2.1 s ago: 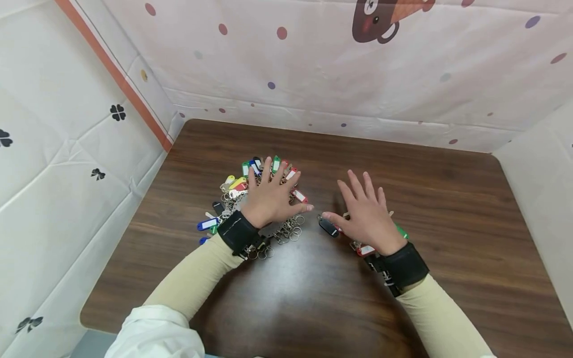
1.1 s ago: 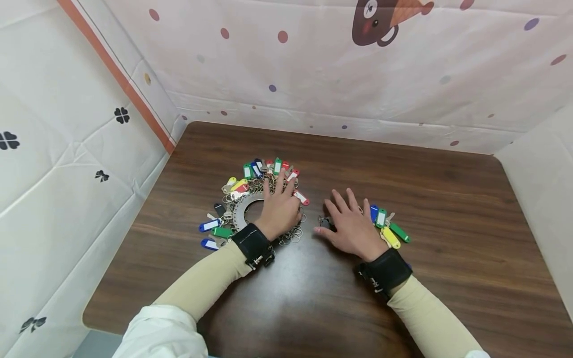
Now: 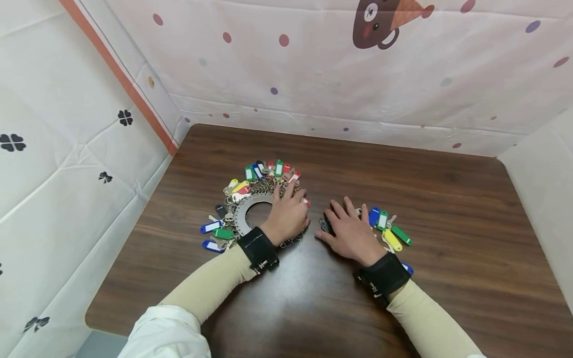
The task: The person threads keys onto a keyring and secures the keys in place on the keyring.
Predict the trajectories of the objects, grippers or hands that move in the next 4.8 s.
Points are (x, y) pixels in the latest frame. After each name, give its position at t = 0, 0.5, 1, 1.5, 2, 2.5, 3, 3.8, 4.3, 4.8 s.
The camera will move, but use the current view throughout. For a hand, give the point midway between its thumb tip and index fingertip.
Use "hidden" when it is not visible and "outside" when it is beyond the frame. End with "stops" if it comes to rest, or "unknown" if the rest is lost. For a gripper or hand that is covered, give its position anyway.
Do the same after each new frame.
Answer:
key with black tag: (325, 225) (325, 225) (325, 225) (326, 224) (326, 226) (317, 225) (311, 224) (310, 222) (310, 218) (305, 215)
left hand: (306, 222) (305, 224) (297, 214) (297, 211) (297, 211) (302, 212) (302, 212) (302, 209) stops

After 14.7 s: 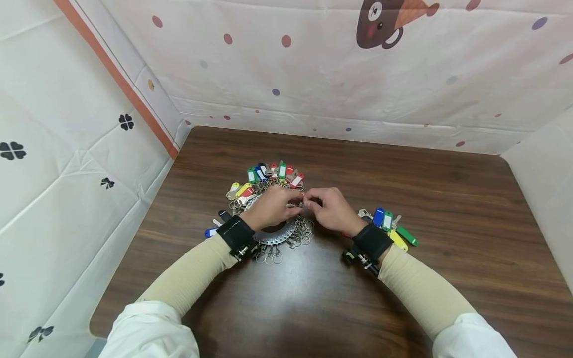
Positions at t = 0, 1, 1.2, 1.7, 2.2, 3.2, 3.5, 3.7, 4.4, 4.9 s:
key with red tag: (350, 234) (350, 234) (350, 234) (350, 234) (350, 234) (350, 234) (350, 234) (350, 234) (356, 228) (331, 223)
left hand: (306, 206) (306, 207) (306, 206) (303, 207) (300, 213) (310, 229) (310, 231) (311, 230) (307, 218) (304, 212)
right hand: (306, 205) (305, 205) (305, 205) (310, 204) (324, 207) (356, 205) (362, 212) (367, 225) (367, 224) (327, 211)

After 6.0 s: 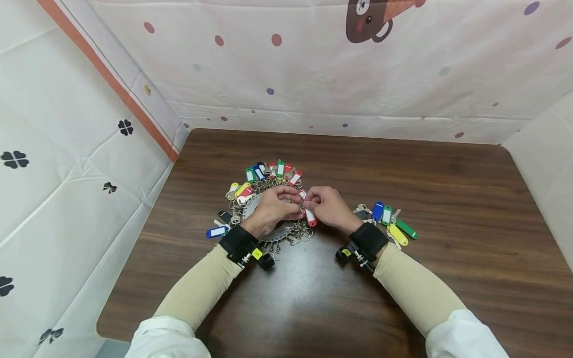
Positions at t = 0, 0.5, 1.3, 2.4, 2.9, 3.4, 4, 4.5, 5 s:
left hand: (301, 203) (306, 209) (307, 207) (305, 207) (303, 208) (302, 209) (303, 211) (308, 211) (309, 214)

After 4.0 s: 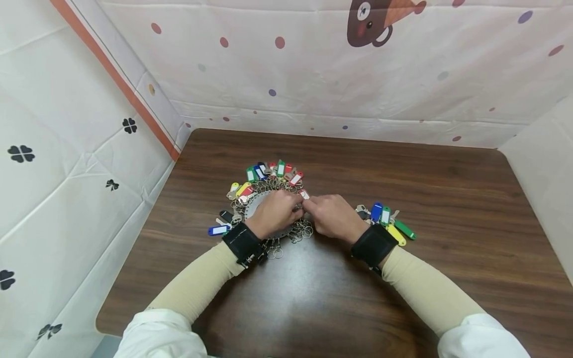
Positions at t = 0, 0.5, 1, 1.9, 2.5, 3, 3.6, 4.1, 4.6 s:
left hand: (303, 210) (308, 210) (309, 214) (307, 210) (306, 209) (303, 213) (304, 207) (306, 209) (309, 227)
right hand: (312, 213) (312, 213) (308, 215) (308, 210) (309, 216) (309, 216) (312, 216) (324, 214) (341, 206)

